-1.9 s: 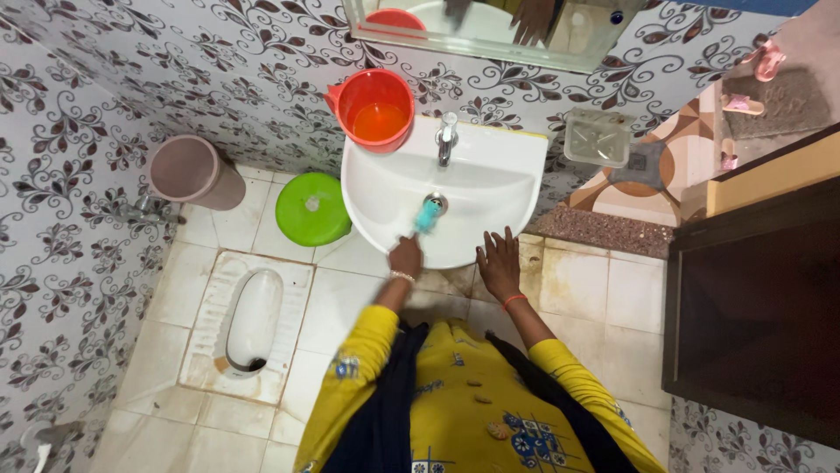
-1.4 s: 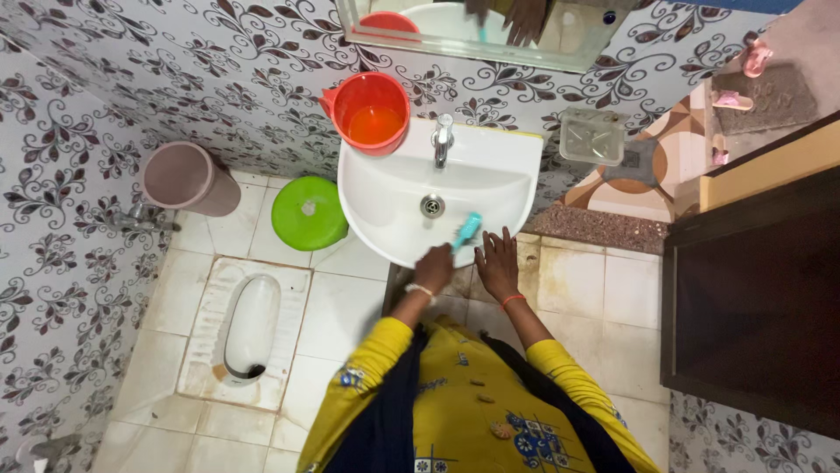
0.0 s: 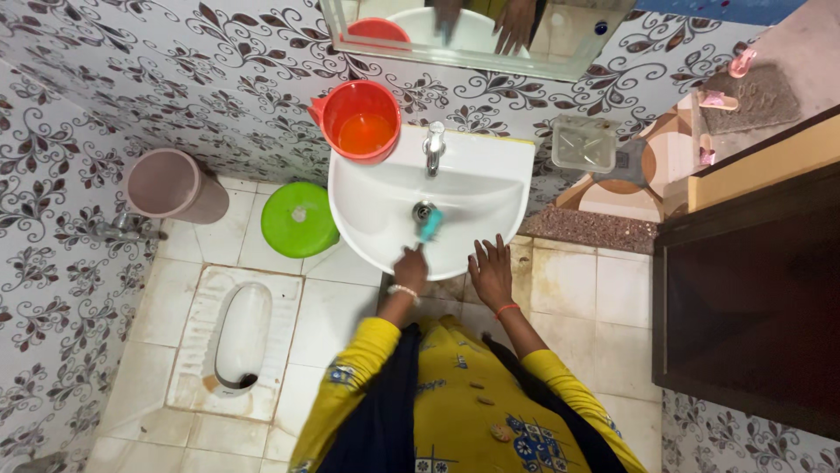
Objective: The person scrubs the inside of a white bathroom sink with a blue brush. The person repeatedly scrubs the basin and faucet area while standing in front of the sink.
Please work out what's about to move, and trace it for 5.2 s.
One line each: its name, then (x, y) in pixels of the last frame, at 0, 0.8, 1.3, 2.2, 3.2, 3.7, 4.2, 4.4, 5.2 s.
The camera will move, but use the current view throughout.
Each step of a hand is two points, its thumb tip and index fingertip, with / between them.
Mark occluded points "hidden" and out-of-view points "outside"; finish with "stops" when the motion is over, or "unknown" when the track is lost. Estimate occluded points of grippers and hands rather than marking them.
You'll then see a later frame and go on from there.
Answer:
blue scrub brush: (429, 227) (446, 240) (358, 186) (425, 242) (452, 253) (452, 245) (369, 194) (424, 223) (438, 234)
left hand: (421, 248)/(421, 240) (433, 276)/(431, 257) (351, 221)/(351, 219) (406, 257)/(406, 260) (427, 275)/(428, 270) (435, 266)/(435, 260) (357, 227)/(357, 223) (411, 243)/(412, 237) (425, 255)/(424, 252)

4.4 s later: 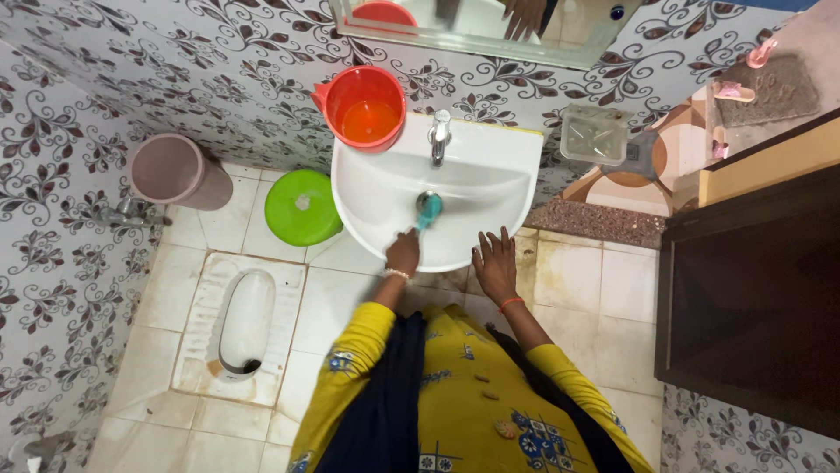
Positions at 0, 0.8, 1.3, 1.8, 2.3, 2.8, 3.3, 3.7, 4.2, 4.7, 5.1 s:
blue scrub brush: (428, 213) (442, 224) (363, 184) (412, 225) (463, 234) (369, 195) (435, 230) (400, 218) (388, 209) (460, 230) (367, 187)
left hand: (414, 232)/(415, 226) (428, 244)/(428, 242) (349, 217)/(348, 212) (398, 246)/(397, 243) (445, 261)/(443, 255) (355, 220)/(353, 218) (420, 247)/(418, 239) (385, 233)/(382, 228) (374, 224)/(375, 222) (441, 253)/(437, 249) (350, 212)/(351, 210)

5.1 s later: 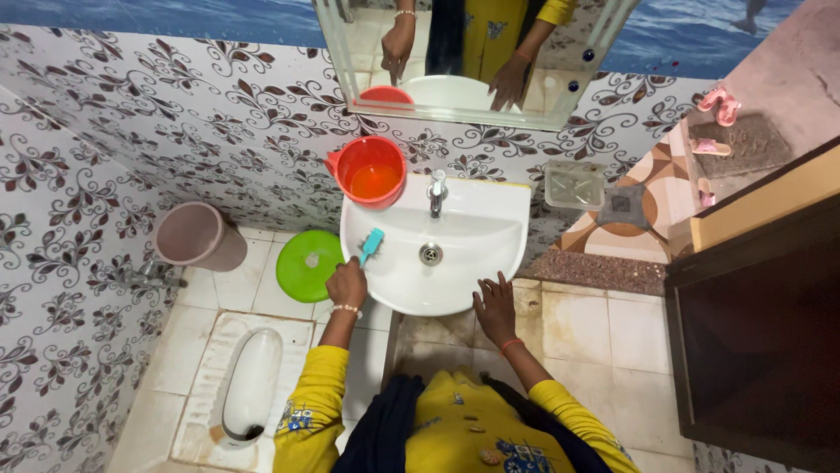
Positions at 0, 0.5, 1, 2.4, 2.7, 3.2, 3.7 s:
blue scrub brush: (371, 246) (416, 280) (454, 290) (420, 280) (445, 283) (443, 282) (386, 264)
left hand: (356, 269)/(357, 267) (400, 300)/(399, 293) (429, 314)/(426, 307) (406, 296)/(401, 289) (431, 300)/(426, 294) (431, 296)/(427, 290) (374, 290)/(374, 288)

